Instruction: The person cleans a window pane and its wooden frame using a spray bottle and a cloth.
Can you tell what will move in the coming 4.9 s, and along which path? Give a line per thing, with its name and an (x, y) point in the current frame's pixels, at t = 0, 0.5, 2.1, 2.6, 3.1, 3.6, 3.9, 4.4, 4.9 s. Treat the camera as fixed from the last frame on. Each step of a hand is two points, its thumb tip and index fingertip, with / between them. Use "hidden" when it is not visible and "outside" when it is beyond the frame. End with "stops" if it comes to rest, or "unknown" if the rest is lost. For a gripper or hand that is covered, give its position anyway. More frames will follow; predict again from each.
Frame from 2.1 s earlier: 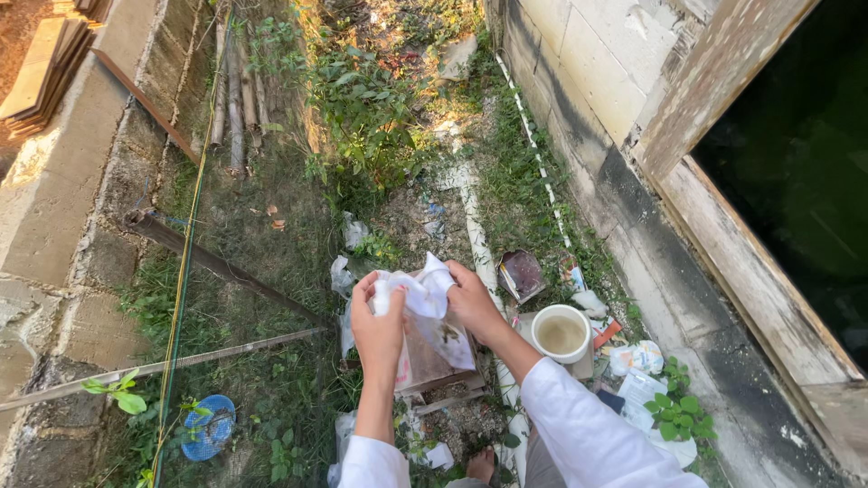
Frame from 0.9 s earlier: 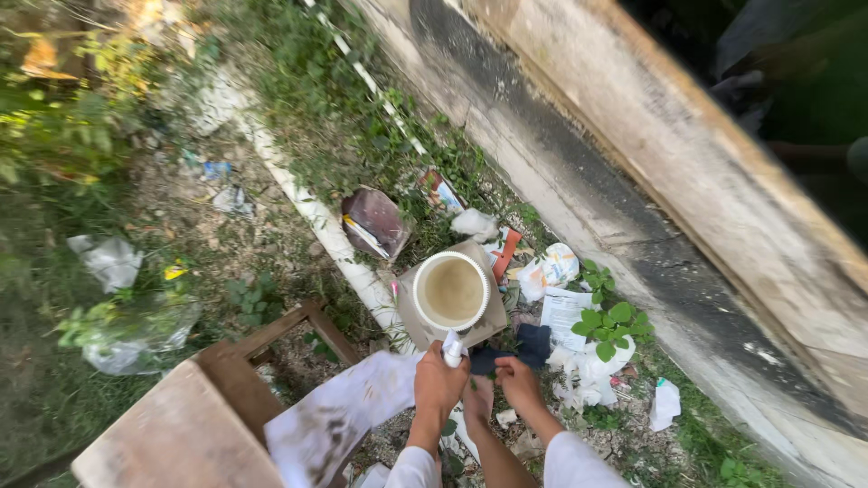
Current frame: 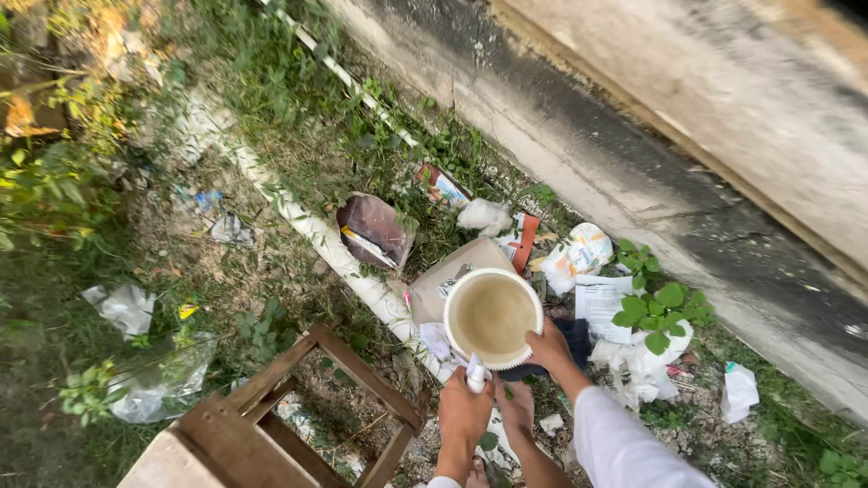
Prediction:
small white spray bottle: (476, 382) outside outside hidden hidden hidden hidden hidden hidden
stained white cloth: (439, 344) outside outside hidden hidden hidden hidden hidden hidden
white plastic bucket: (492, 319) outside hidden hidden hidden hidden hidden hidden hidden
left hand: (492, 383)/(474, 375) outside unknown
right hand: (526, 334)/(529, 317) outside unknown

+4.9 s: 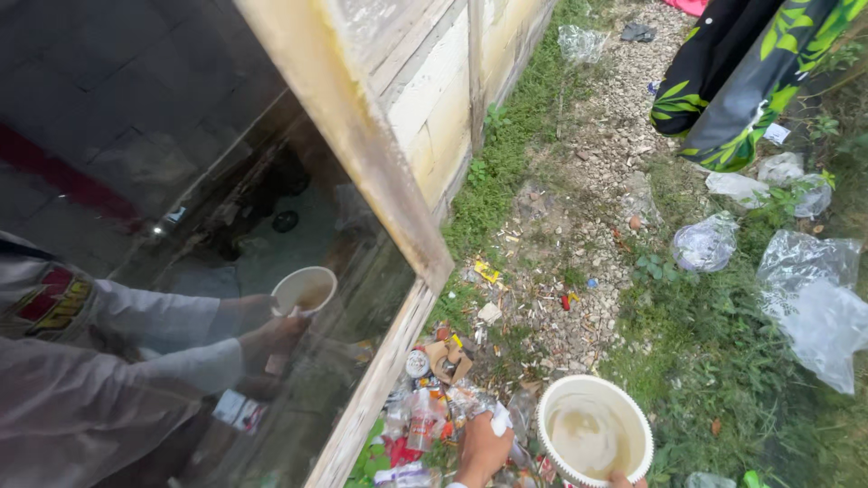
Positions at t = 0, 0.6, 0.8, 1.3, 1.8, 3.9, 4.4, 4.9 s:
small white spray bottle: (499, 426) (506, 339) (498, 328) (487, 327) (501, 305) hidden (125, 399) (170, 383)
stained white cloth: (503, 413) (509, 331) (499, 318) (488, 313) (512, 298) (81, 186) outside (45, 249)
white plastic bucket: (594, 431) (551, 317) (526, 308) (515, 307) (529, 270) hidden hidden hidden
left hand: (509, 427)/(498, 420) (516, 333)/(505, 330) (506, 326)/(497, 327) (494, 319)/(491, 325) (507, 286)/(502, 287) unknown
right hand: (610, 444)/(615, 426) (564, 335)/(568, 314) (541, 326)/(549, 321) (531, 327)/(538, 320) (513, 303)/(499, 298) outside outside outside

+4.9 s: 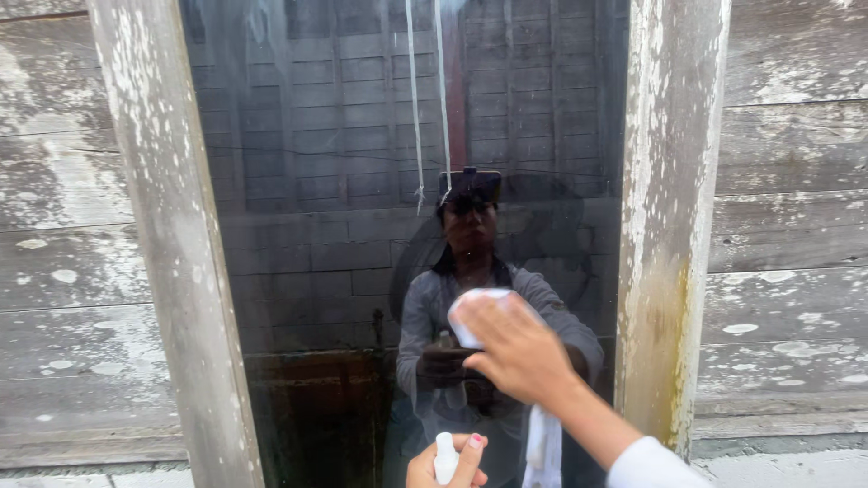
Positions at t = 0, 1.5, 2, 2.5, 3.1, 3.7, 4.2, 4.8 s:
small white spray bottle: (446, 468) (480, 453) (475, 445) (466, 467) outside outside outside (444, 475)
stained white cloth: (522, 373) (572, 293) (606, 298) (526, 356) (581, 375) (535, 385) (567, 419) (533, 453)
left hand: (478, 440)/(480, 445) (510, 429)/(510, 437) (506, 421)/(506, 428) (493, 427)/(497, 439) (487, 438)/(492, 450) (474, 436)/(481, 448) (460, 432)/(466, 445) (457, 414)/(437, 410)
right hand: (465, 359)/(463, 300) (511, 194)/(560, 132) (555, 192)/(613, 127) (435, 326)/(432, 261) (538, 280)/(584, 231) (472, 308)/(487, 262) (526, 335)/(546, 291) (488, 407)/(499, 357)

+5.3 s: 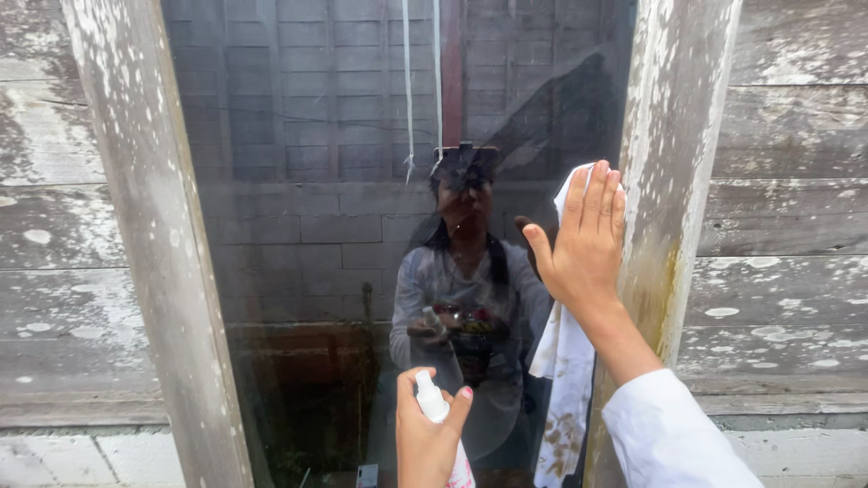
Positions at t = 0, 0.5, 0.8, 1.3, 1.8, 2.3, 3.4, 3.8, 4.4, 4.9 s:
small white spray bottle: (445, 434) (424, 436) (386, 444) (350, 465) (364, 464) (358, 466) (365, 465) (367, 463) stops
stained white cloth: (570, 332) (501, 313) (496, 376) (465, 357) (463, 369) (464, 361) (465, 375) (461, 367) (464, 366) (447, 373)
left hand: (469, 393)/(436, 375) (440, 415)/(398, 372) (404, 414)/(360, 375) (369, 433)/(321, 394) (380, 435)/(332, 394) (377, 438)/(331, 396) (383, 434)/(336, 393) (388, 436)/(342, 393) stops
right hand: (529, 228)/(588, 175) (424, 262)/(446, 197) (436, 324)/(439, 263) (452, 251)/(461, 213) (429, 282)/(443, 241) (446, 253)/(463, 219) (448, 265)/(461, 229) (448, 256)/(462, 220) (445, 258)/(458, 224) (414, 306)/(421, 253)

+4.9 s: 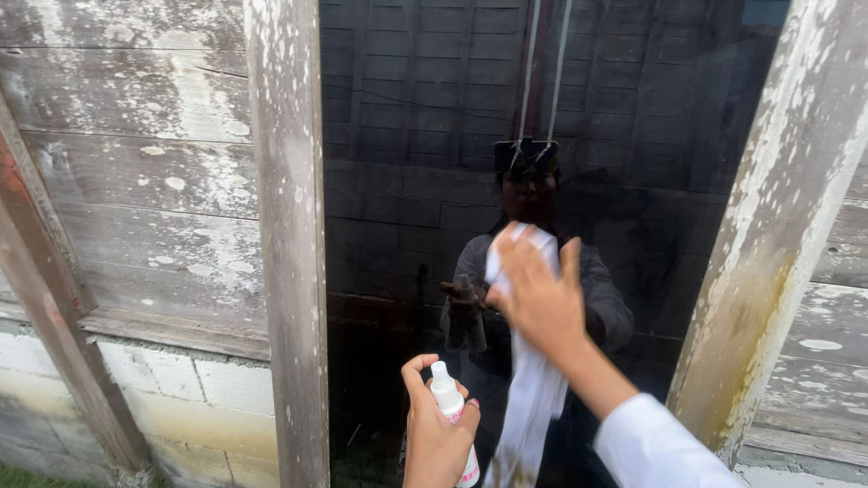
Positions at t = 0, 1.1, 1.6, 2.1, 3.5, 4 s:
small white spray bottle: (453, 424) (506, 420) (558, 438) (582, 471) outside outside
stained white cloth: (532, 359) (616, 336) (548, 450) outside outside (550, 326)
left hand: (472, 406)/(434, 357) (524, 414)/(489, 362) (568, 398)/(535, 372) (598, 427)/(571, 406) (515, 481)/(497, 459) (450, 459)/(431, 445)
right hand: (505, 289)/(519, 240) (608, 239)/(642, 196) (558, 423)/(542, 387) (694, 426)/(664, 401) (530, 464)/(506, 425) (514, 257)/(538, 211)

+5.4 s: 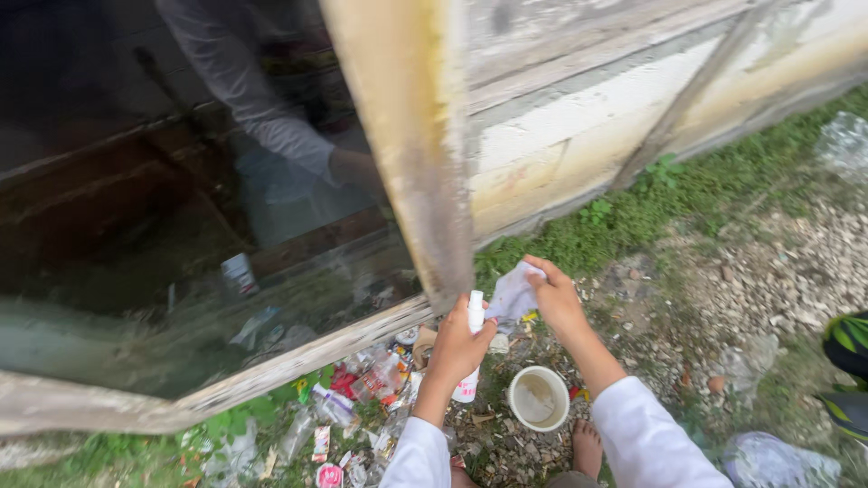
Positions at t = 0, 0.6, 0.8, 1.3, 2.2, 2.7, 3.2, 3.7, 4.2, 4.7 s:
small white spray bottle: (471, 347) (630, 270) (695, 258) (758, 200) (578, 322) (504, 377) (503, 383) (474, 379) (490, 410) (502, 390)
stained white cloth: (513, 296) (477, 348) (477, 348) (477, 348) (477, 348) (477, 348) (468, 355) (482, 375) (481, 402) (512, 392)
left hand: (492, 320)/(482, 305) (651, 246)/(636, 238) (720, 235)/(705, 226) (781, 181)/(767, 173) (573, 306)/(559, 310) (507, 370)/(494, 377) (504, 376)/(495, 381) (477, 367)/(471, 369) (485, 397)/(483, 399) (499, 380)/(493, 380)
right hand: (528, 274)/(521, 262) (662, 233)/(644, 232) (727, 224)/(706, 224) (773, 177)/(753, 179) (554, 297)/(549, 305) (495, 351)/(490, 348) (483, 347)/(481, 343) (492, 354)/(488, 354) (514, 371)/(518, 375) (514, 354)/(496, 358)

